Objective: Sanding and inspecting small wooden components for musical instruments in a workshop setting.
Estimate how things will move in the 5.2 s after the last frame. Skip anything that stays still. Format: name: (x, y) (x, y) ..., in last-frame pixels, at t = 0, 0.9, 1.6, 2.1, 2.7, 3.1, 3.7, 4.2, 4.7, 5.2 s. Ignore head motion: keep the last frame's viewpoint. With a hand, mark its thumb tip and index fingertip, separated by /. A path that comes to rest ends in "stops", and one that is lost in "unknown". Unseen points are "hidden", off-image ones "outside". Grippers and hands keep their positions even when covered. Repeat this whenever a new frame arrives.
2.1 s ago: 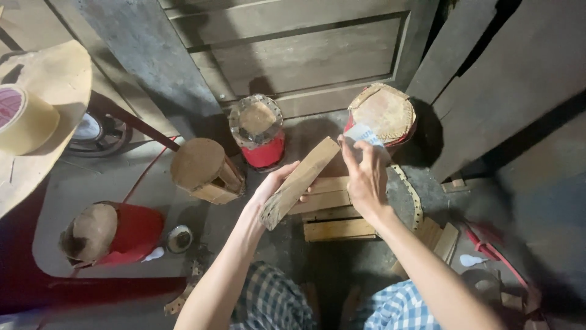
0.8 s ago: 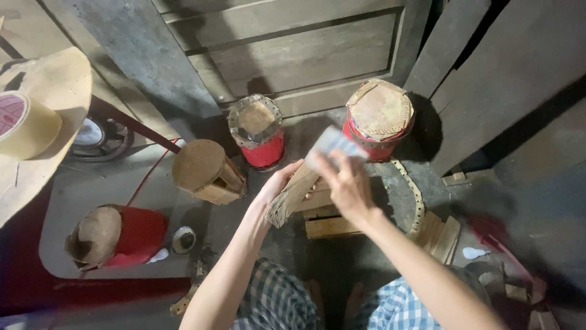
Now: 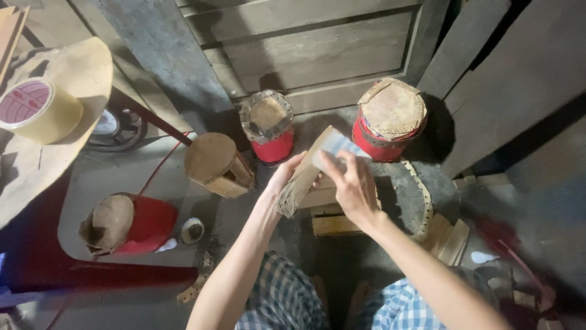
wooden slat with dark rough end: (305, 172) (307, 159) (320, 151) (313, 172) (300, 181) (308, 179) stops
piece of sandpaper: (339, 149) (312, 184) (319, 175) (346, 147) (325, 168) (340, 151) (338, 154) (338, 149) (331, 155) (332, 160)
right hand: (333, 165)/(312, 152) (311, 197)/(285, 191) (317, 186)/(293, 183) (344, 161)/(328, 144) (334, 174)/(311, 160) (345, 162)/(329, 143) (341, 160)/(323, 142) (344, 166)/(333, 139) (342, 169)/(329, 139) (340, 179)/(325, 144)

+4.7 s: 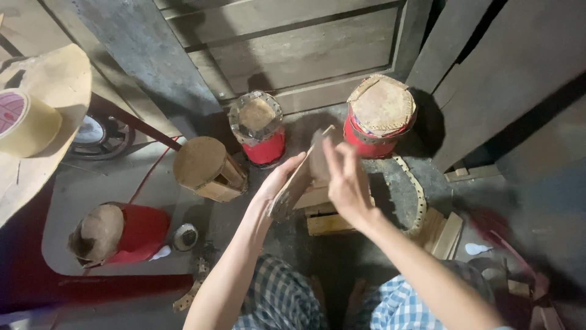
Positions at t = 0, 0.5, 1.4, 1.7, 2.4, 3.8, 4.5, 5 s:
piece of sandpaper: (321, 154) (322, 159) (333, 150) (331, 157) (329, 161) (325, 163) (321, 163) (336, 148)
right hand: (333, 168)/(319, 138) (332, 178)/(315, 143) (328, 146)/(338, 143) (335, 165)/(314, 149) (330, 167)/(311, 156) (332, 170)/(310, 156) (322, 176)/(305, 155) (339, 159)/(324, 135)

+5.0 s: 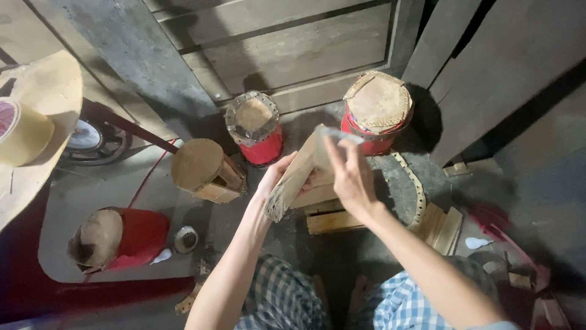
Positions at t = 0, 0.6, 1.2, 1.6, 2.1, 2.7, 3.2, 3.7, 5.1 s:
wooden slat with dark rough end: (297, 173) (287, 170) (288, 163) (298, 175) (298, 183) (305, 179) (298, 183) (302, 160) (307, 184)
piece of sandpaper: (333, 146) (334, 138) (331, 130) (327, 131) (328, 143) (336, 142) (319, 170) (307, 183) (346, 136)
left hand: (294, 152)/(304, 162) (299, 148)/(310, 161) (307, 156)/(314, 163) (308, 165)/(313, 157) (308, 162)/(313, 154) (310, 163)/(317, 156) (310, 158)/(316, 156) (307, 158)/(313, 155) (307, 169)/(311, 159)
right hand: (336, 156)/(321, 133) (346, 162)/(333, 127) (345, 154)/(327, 121) (343, 153)/(321, 126) (335, 158)/(309, 138) (341, 156)/(316, 136) (309, 171)/(318, 161) (317, 189)/(287, 184) (357, 155)/(336, 134)

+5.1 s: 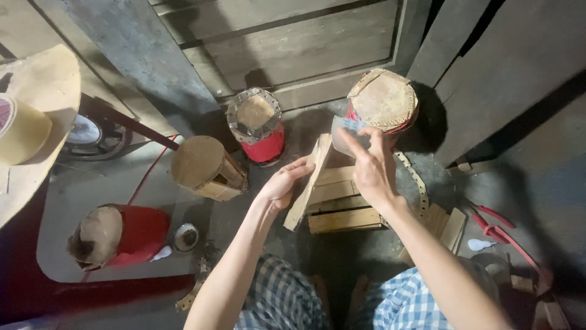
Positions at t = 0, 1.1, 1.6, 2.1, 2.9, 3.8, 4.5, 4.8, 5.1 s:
wooden slat with dark rough end: (309, 182) (241, 217) (252, 250) (240, 215) stops
piece of sandpaper: (348, 135) (365, 148) (364, 160) (361, 159) (374, 141) (305, 179) (340, 131) (344, 128) (339, 131)
smooth pale wooden slat: (330, 192) (330, 192) (330, 192) (330, 192) (337, 175) (303, 155) (296, 173) (299, 177) (306, 178)
left hand: (308, 167)/(312, 157) (239, 197)/(232, 192) (250, 236)/(250, 235) (303, 207)/(299, 192) (315, 188)/(315, 169) (286, 147)/(302, 159) (288, 158)/(301, 171) stops
right hand: (359, 154)/(338, 132) (376, 166)/(377, 164) (381, 178)/(381, 172) (375, 173)/(376, 175) (380, 158)/(384, 162) (309, 188)/(286, 179) (339, 150)/(324, 129) (341, 130)/(343, 132) (334, 152)/(321, 132)

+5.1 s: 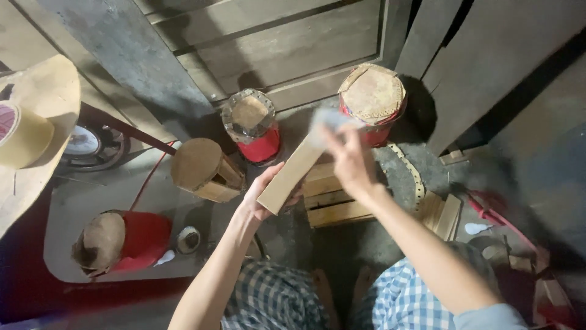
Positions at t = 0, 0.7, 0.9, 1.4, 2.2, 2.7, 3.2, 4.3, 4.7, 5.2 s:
piece of sandpaper: (331, 127) (329, 129) (296, 176) (314, 152) (295, 175) (317, 148) (302, 169) (323, 144) (322, 139) (313, 155)
smooth pale wooden slat: (294, 169) (297, 163) (305, 148) (294, 165) (306, 148) (295, 163) (305, 145) (297, 166) stops
left hand: (284, 160)/(296, 172) (287, 155)/(298, 167) (280, 155)/(291, 162) (285, 153)/(295, 163) (287, 152)/(297, 161) (287, 150)/(299, 158) (280, 153)/(288, 160) (288, 150)/(299, 163) stops
right hand: (327, 149)/(314, 130) (328, 150)/(326, 138) (306, 182)/(278, 178) (313, 169)/(299, 154) (304, 183)/(276, 177) (321, 159)/(297, 144) (305, 181)/(281, 171) (325, 154)/(303, 138) (315, 146)/(320, 145) (312, 170)/(293, 153)

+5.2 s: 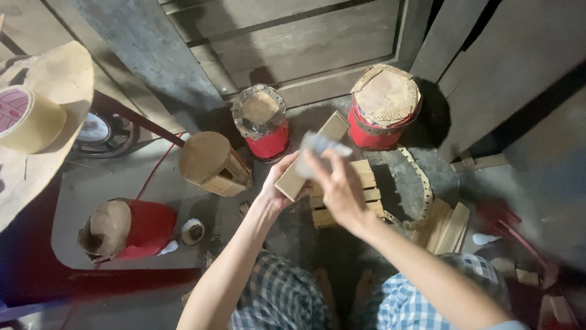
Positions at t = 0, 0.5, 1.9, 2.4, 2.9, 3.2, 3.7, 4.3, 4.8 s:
piece of sandpaper: (321, 155) (310, 167) (319, 157) (345, 129) (317, 156) (324, 148) (334, 142) (326, 148) (346, 138)
smooth pale wooden slat: (302, 165) (318, 145) (314, 156) (308, 163) (311, 155) (301, 168) (305, 164) (300, 169) (308, 171)
left hand: (295, 150)/(306, 161) (295, 150)/(303, 159) (294, 151)/(303, 162) (299, 149)/(307, 164) (299, 155)/(307, 160) (301, 156)/(310, 155) (304, 156)/(314, 150) (303, 159)/(311, 157) (309, 162)/(320, 157)
right hand: (320, 170)/(302, 151) (317, 174)/(290, 164) (323, 166)/(300, 156) (341, 131)/(344, 129) (321, 171)/(297, 157) (332, 157)/(308, 145) (328, 141)/(330, 139) (338, 158)/(314, 151) (352, 145)/(326, 136)

